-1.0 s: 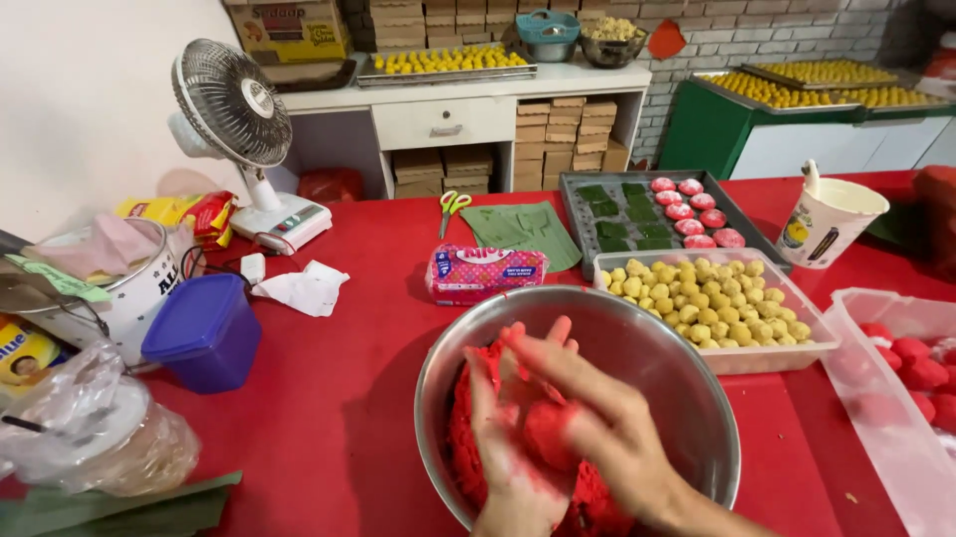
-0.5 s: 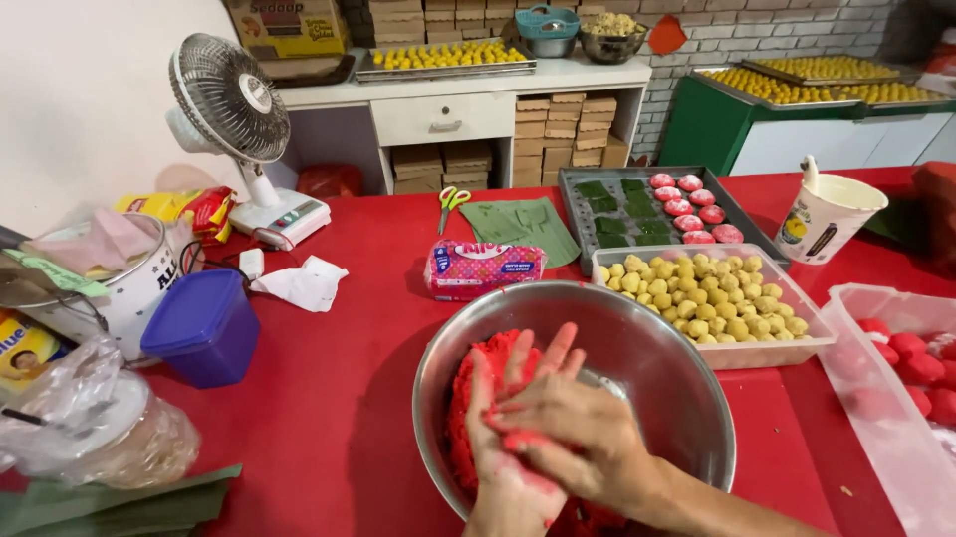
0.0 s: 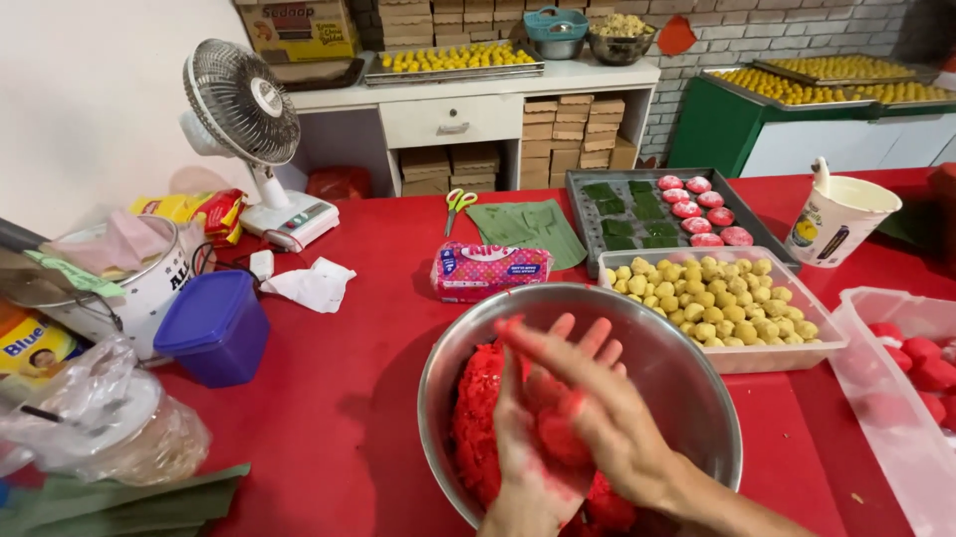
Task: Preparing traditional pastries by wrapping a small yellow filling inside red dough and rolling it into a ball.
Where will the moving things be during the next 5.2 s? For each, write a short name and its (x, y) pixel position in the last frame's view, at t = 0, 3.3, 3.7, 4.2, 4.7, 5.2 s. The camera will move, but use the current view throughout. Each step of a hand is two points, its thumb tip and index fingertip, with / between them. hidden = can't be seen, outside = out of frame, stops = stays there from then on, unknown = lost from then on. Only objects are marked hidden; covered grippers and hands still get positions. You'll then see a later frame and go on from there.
left hand: (509, 342)/(572, 310) (492, 374)/(507, 338) (464, 334)/(464, 312) (458, 335)/(460, 318) (450, 343)/(446, 328) (443, 346)/(443, 331)
right hand: (576, 406)/(520, 335) outside/(948, 394) (628, 435)/(593, 379) (494, 435)/(484, 422) (520, 432)/(493, 416) (514, 396)/(501, 379)

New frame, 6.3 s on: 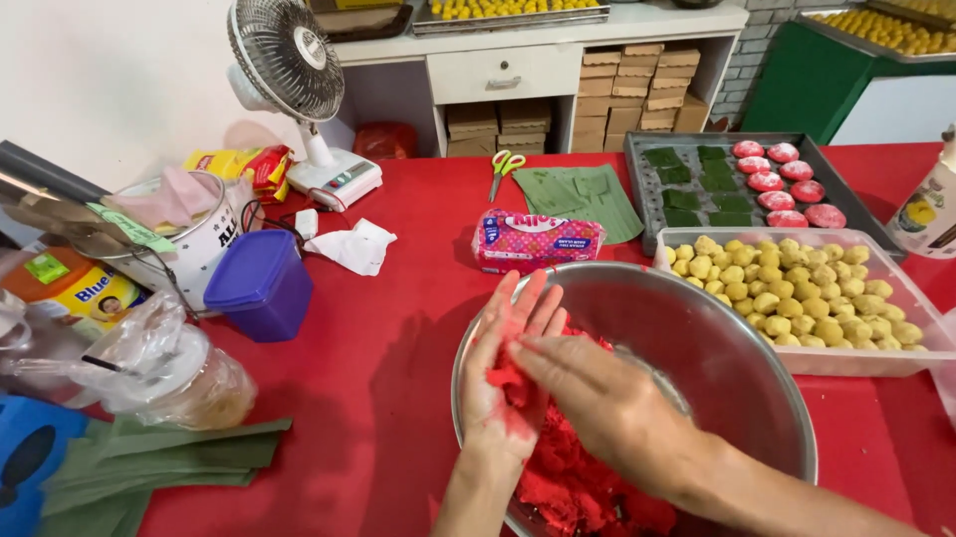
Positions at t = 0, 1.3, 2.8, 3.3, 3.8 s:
red dough piece: (512, 376) (525, 384) hidden hidden (569, 408)
left hand: (505, 310)/(518, 276) (479, 318)/(507, 269) unknown
right hand: (556, 386)/(515, 355) (529, 401)/(520, 362) unknown

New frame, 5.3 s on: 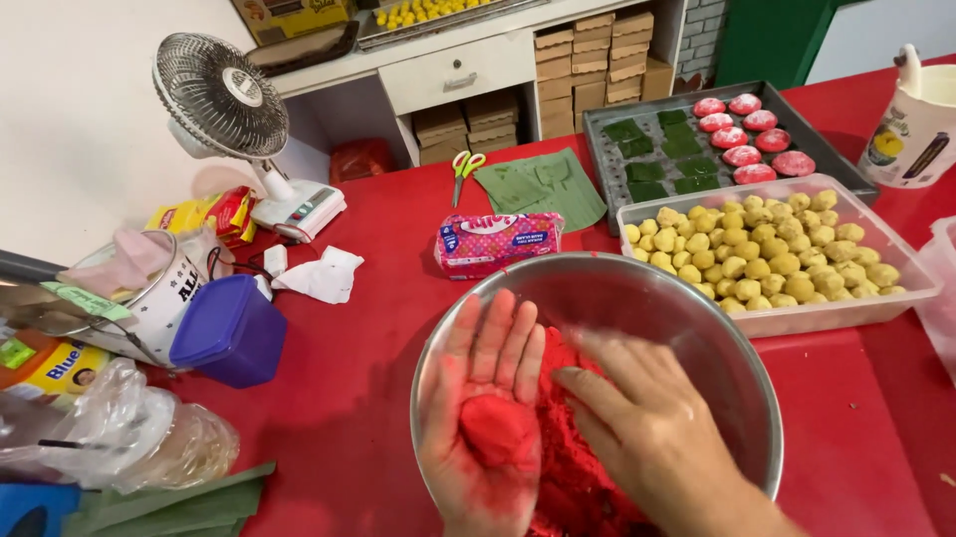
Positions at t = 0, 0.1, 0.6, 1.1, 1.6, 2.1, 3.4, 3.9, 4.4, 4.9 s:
red dough piece: (496, 427) (475, 426) (468, 413) (494, 424) (491, 444) (506, 432) (489, 419) (477, 414) (464, 410) (473, 411)
left hand: (446, 369)/(470, 305) (408, 368)/(446, 301) (406, 351)/(445, 297) (429, 342)/(498, 286) (409, 343)/(470, 289) (473, 339)/(508, 295) (451, 345)/(509, 291) (434, 342)/(489, 287) (394, 344)/(469, 279) (412, 343)/(492, 280)
right hand: (560, 397)/(553, 377) (581, 396)/(551, 367) (552, 425)/(580, 421) (541, 465)/(514, 389) (527, 508)/(490, 449) (534, 468)/(502, 402) (526, 489)/(492, 409) (527, 508)/(484, 402) (506, 521)/(475, 418) (509, 484)/(471, 420)

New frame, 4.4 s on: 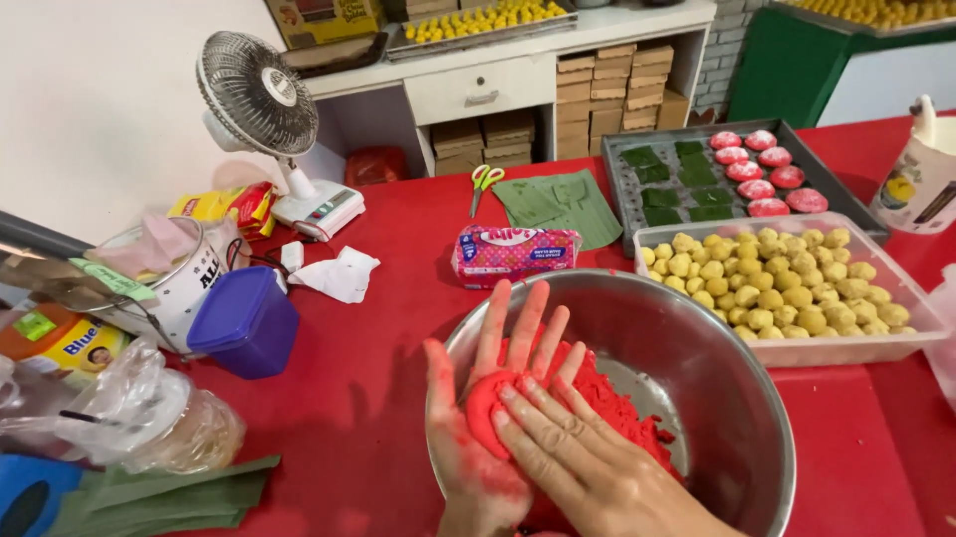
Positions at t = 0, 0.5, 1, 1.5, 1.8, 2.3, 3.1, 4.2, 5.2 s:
red dough piece: (496, 412) (504, 414) (497, 413) (502, 415) (512, 408) (536, 433) (545, 435) (521, 423) (524, 436)
left hand: (433, 342)/(509, 286) (450, 343)/(530, 289) (424, 342)/(518, 284) (449, 339)/(531, 287) (456, 340)/(534, 289) (473, 339)/(574, 293) (482, 347)/(580, 295) (502, 361)/(518, 281) (499, 357)/(535, 288)
right hand: (531, 524)/(505, 422) (535, 489)/(501, 423) (537, 522)/(513, 422) (538, 514)/(509, 419) (537, 490)/(496, 425) (591, 420)/(576, 370) (638, 372)/(638, 349) (576, 438)/(555, 393) (557, 473)/(536, 399)

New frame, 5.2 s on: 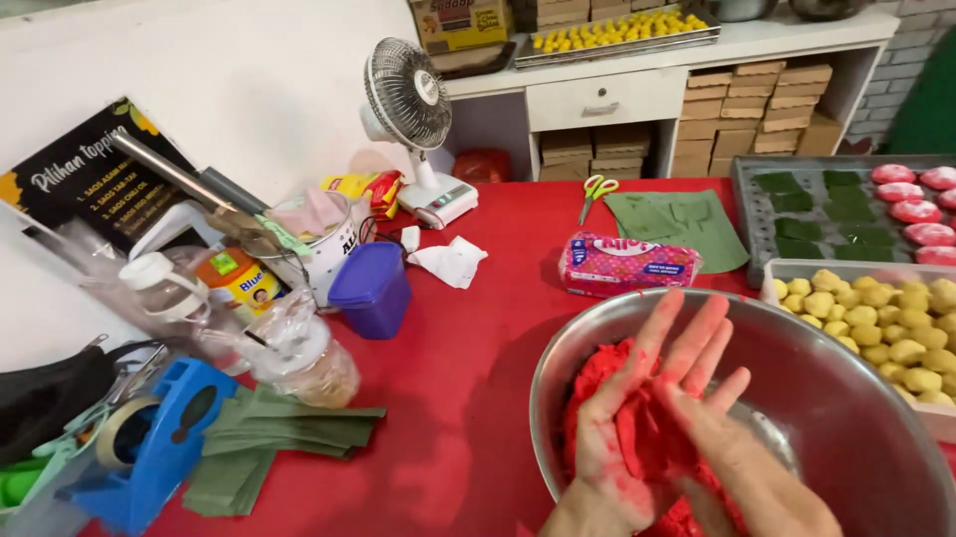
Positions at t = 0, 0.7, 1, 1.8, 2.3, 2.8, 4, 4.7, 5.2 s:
red dough piece: (648, 434) (617, 415) (636, 417) (631, 407) (618, 406) (645, 415) (640, 397) (638, 415) (637, 429)
small yellow filling ball: hidden hidden hidden hidden hidden hidden hidden (860, 256) (674, 440)
left hand: (636, 352)/(677, 293) (575, 330)/(674, 292) (584, 329)/(679, 291) (577, 324)/(674, 285) (564, 325)/(663, 286) (594, 325)/(695, 294) (592, 326)/(663, 295) (585, 330)/(663, 293) (591, 337)/(699, 318)
right hand: (674, 480)/(666, 400) (653, 535)/(614, 431) (683, 502)/(663, 403) (680, 528)/(634, 433) (673, 523)/(640, 417) (710, 511)/(660, 407) (826, 311)/(821, 287) (856, 269)/(867, 251) (692, 455)/(666, 433)

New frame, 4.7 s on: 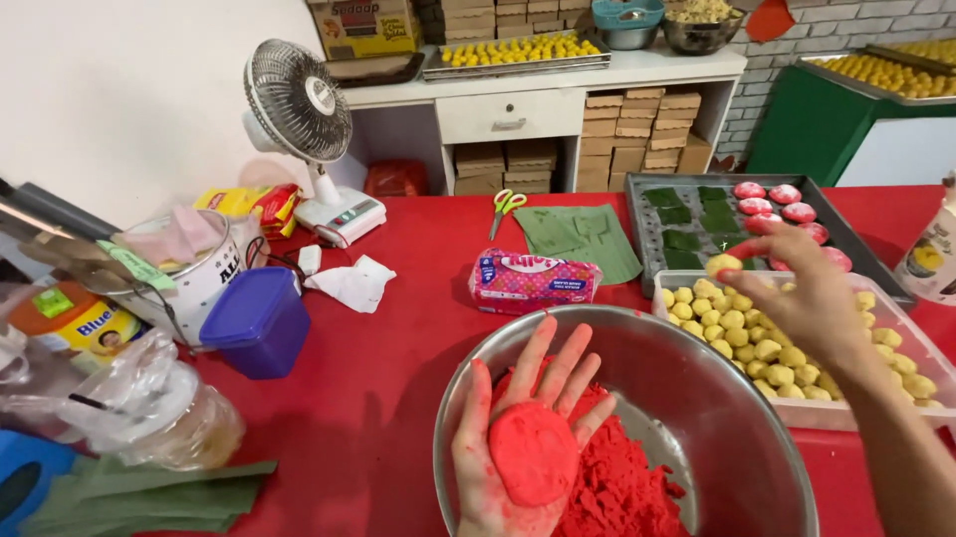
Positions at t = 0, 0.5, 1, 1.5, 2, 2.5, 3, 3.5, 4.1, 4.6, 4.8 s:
red dough piece: (533, 452) (534, 465) (533, 485) (536, 493) (530, 503) (541, 509) (556, 494) (563, 480) (555, 479) stops
small yellow filling ball: (724, 268) (566, 482) (556, 489) (559, 492) (557, 504) hidden hidden hidden hidden hidden hidden
left hand: (477, 364)/(554, 319) (485, 371)/(589, 341) (513, 423)/(576, 346) (510, 455)/(539, 332) (489, 450)/(531, 321) (529, 470)/(548, 317) (554, 464)/(557, 326) (591, 472)/(556, 335) (593, 475)/(554, 346) (583, 485)/(537, 350) (589, 478)/(535, 347)
right hand: (722, 281)/(729, 264) (583, 495)/(557, 475) (570, 510)/(522, 432) (567, 511)/(534, 462) (571, 524)/(533, 484) outside/(558, 490) (580, 524)/(567, 456) (574, 512)/(571, 446) (566, 484)/(568, 465) (575, 503)/(564, 454) (573, 502)/(564, 447)

